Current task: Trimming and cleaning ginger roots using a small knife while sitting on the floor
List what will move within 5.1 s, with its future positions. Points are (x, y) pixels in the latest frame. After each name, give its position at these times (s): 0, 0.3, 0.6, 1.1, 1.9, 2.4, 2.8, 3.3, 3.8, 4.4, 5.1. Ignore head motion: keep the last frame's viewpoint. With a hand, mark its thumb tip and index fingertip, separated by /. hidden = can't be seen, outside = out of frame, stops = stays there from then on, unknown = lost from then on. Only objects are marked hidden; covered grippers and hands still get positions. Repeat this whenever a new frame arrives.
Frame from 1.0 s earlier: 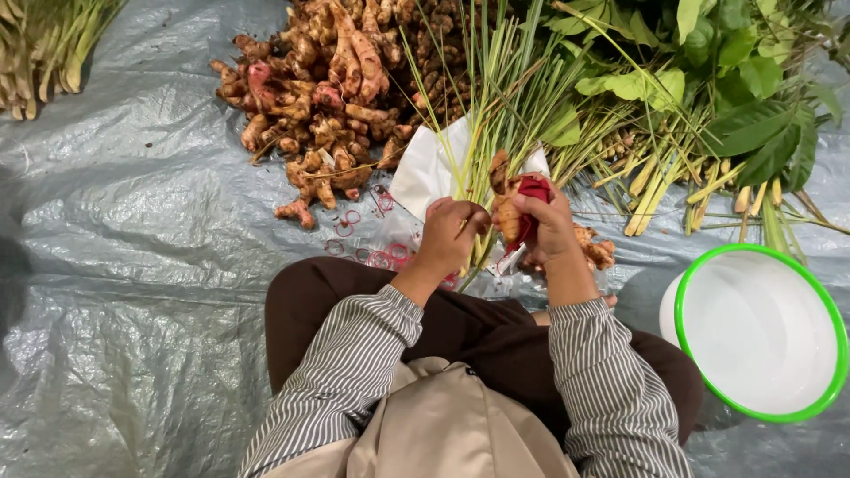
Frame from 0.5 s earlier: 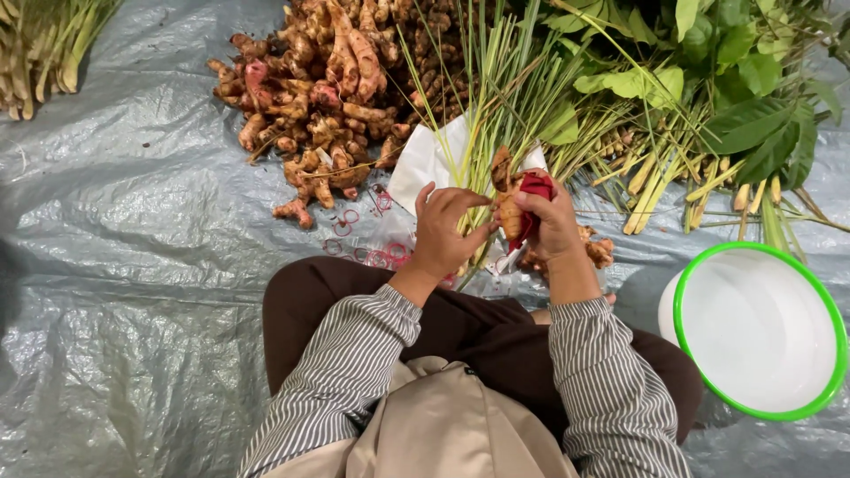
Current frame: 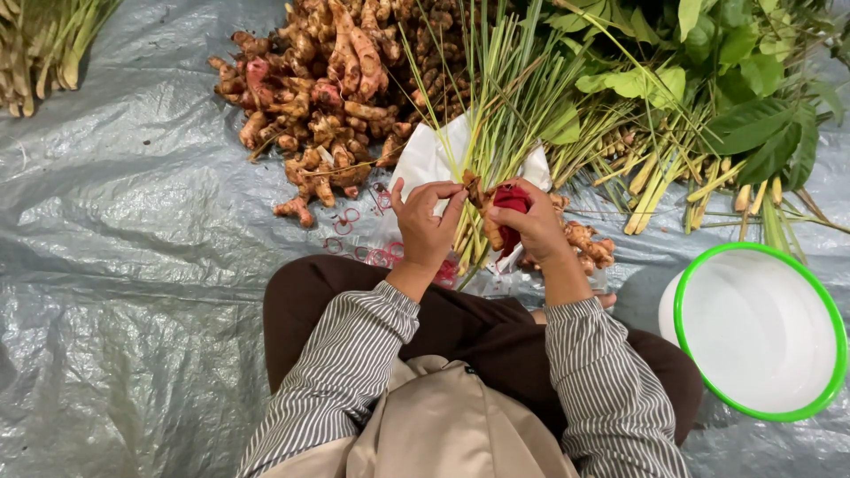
knobby tan ginger root piece: (487, 212) (479, 208) (490, 191) (492, 200) (479, 195) (475, 193) (471, 188) (461, 185) (476, 192) (469, 191) (476, 195)
red cloth: (510, 208) (503, 207) (513, 199) (533, 193) (518, 198) (519, 200) (517, 209) (521, 239) (506, 208) (517, 205) (514, 205)
left hand: (465, 192)/(460, 192) (459, 191)/(452, 194) (468, 201)/(468, 192) (494, 221)/(481, 189) (492, 213)/(465, 187) (488, 212)/(467, 183) (484, 205)/(473, 181) (462, 196)/(463, 170) (485, 220)/(474, 174) (484, 207)/(453, 170) (492, 215)/(460, 175)
right hand: (490, 209)/(495, 193) (487, 207)/(493, 191) (494, 190)/(505, 183) (520, 172)/(522, 192) (505, 190)/(509, 187) (502, 183)/(507, 185) (506, 192)/(505, 198) (491, 237)/(504, 247) (472, 214)/(489, 194) (499, 194)/(499, 180) (505, 208)/(505, 201)

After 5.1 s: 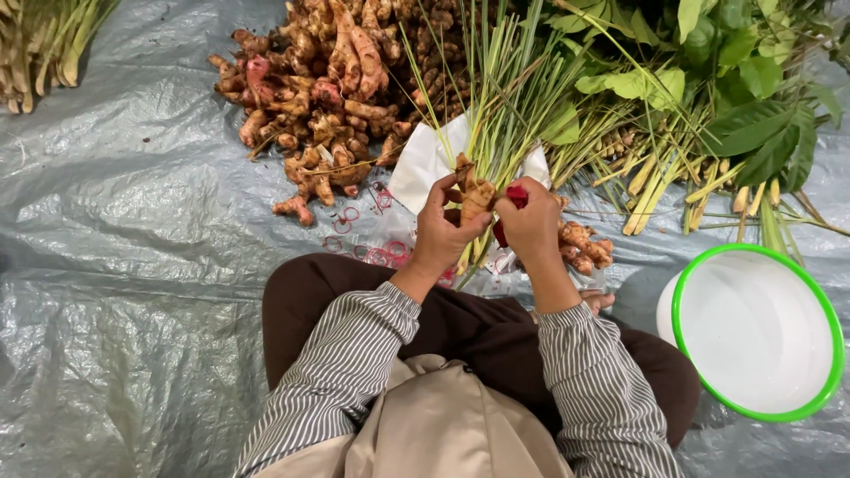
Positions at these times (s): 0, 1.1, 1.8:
knobby tan ginger root piece: (474, 194) (481, 196) (493, 198)
left hand: (490, 214)/(458, 174) (475, 218)/(479, 178) (487, 224)/(488, 184)
right hand: (503, 207)/(503, 201) (479, 208)/(491, 191) (502, 207)/(505, 211)

